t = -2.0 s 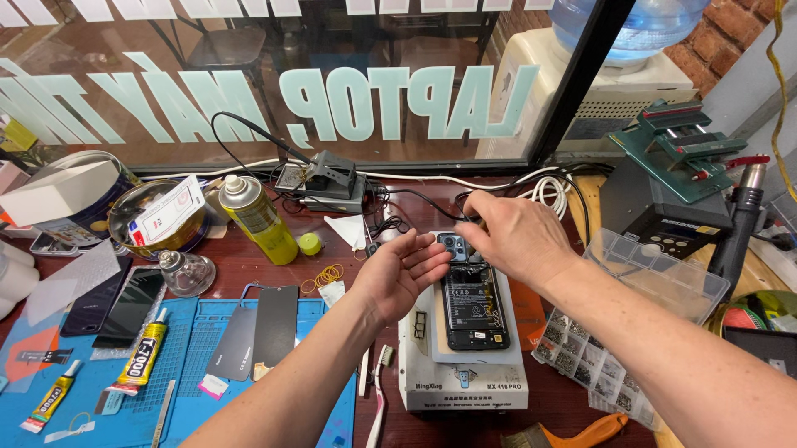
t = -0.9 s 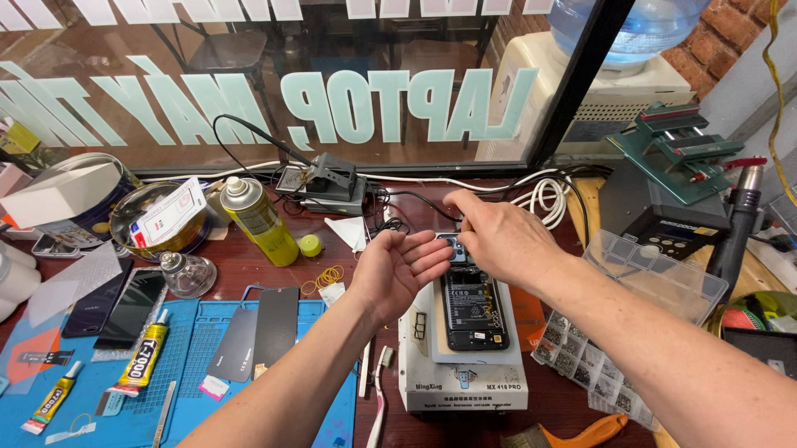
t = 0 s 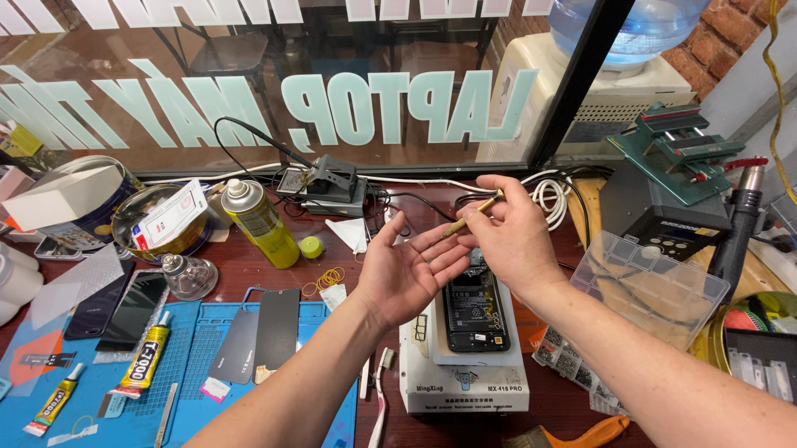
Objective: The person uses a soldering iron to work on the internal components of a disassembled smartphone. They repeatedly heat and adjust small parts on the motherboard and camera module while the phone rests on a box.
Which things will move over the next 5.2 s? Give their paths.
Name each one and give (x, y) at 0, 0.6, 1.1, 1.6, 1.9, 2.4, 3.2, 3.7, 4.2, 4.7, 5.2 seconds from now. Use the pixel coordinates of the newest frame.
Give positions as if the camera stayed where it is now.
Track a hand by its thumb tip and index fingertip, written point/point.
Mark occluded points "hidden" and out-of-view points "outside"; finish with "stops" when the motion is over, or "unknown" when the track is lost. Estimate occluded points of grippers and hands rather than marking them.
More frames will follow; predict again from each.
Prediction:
gold precision screwdriver: (474, 212) (489, 205) (496, 208) (517, 217) (528, 232) (538, 252) (675, 261) (687, 322) (694, 334) (694, 321) (682, 321)
left hand: (401, 210)/(460, 222) (413, 224)/(439, 234) (409, 246)/(425, 248) (410, 252)/(417, 255) (412, 257)/(423, 251) (426, 283)/(435, 249) (535, 278)/(550, 258) (579, 320)/(585, 311) (602, 269)/(586, 312) (602, 285)/(591, 297) (628, 302)/(628, 312)
right hand: (467, 209)/(477, 184) (486, 199)/(496, 174) (492, 209)/(498, 180) (515, 213)/(524, 185) (529, 222)/(537, 194) (538, 243)/(549, 216) (680, 255)/(693, 239) (713, 326)/(713, 323) (722, 337)/(727, 331) (710, 320)/(722, 312) (690, 315)/(709, 307)

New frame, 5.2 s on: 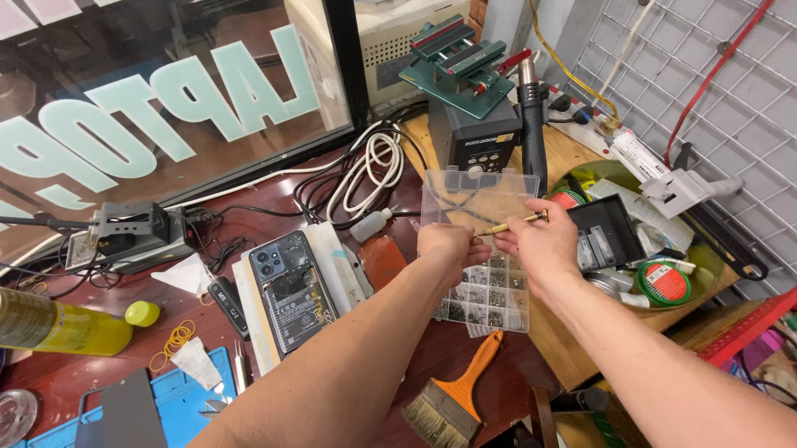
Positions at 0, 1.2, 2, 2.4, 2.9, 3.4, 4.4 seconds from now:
gold precision screwdriver: (511, 224) (336, 217) (182, 392) stops
black phone display panel: (131, 413) (131, 413) (119, 417) (116, 422) (122, 422) outside outside
left hand: (470, 225)/(474, 233) (298, 261)/(303, 257) (202, 404)/(195, 405) (172, 403)/(142, 415) (177, 408)/(123, 418) (132, 432)/outside (156, 345)/(146, 323)
right hand: (513, 217)/(527, 202) (300, 220)/(308, 196) (265, 301)/(284, 258) (266, 301)/(288, 263) (260, 300)/(285, 262) stops

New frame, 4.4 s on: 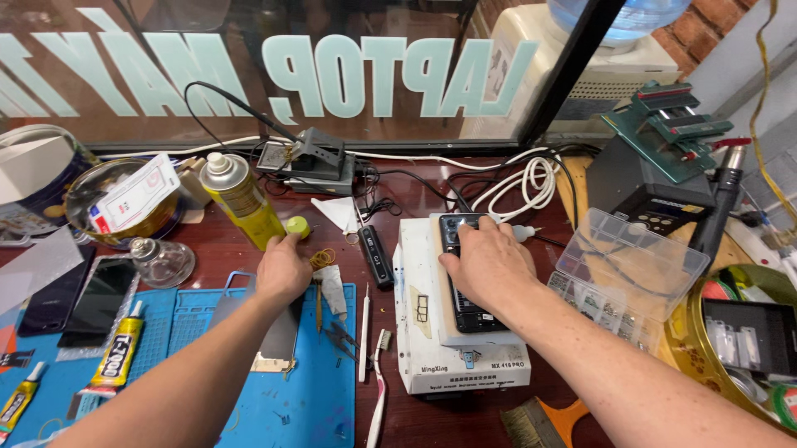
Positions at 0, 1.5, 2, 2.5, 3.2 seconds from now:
yellow-green plastic cap: (296, 228) (148, 239) (136, 243) stops
large yellow T-7000 glue tube: (115, 356) (115, 356) (113, 327) (132, 358) (510, 214)
left hand: (302, 258)/(299, 236) (184, 244)/(126, 205) (138, 332)/(123, 329) (156, 323)/(152, 317) (450, 193)/(449, 190)
right hand: (444, 261)/(464, 239) (303, 287)/(312, 270) (287, 307)/(292, 291) (326, 322)/(327, 307) (606, 186)/(523, 203)

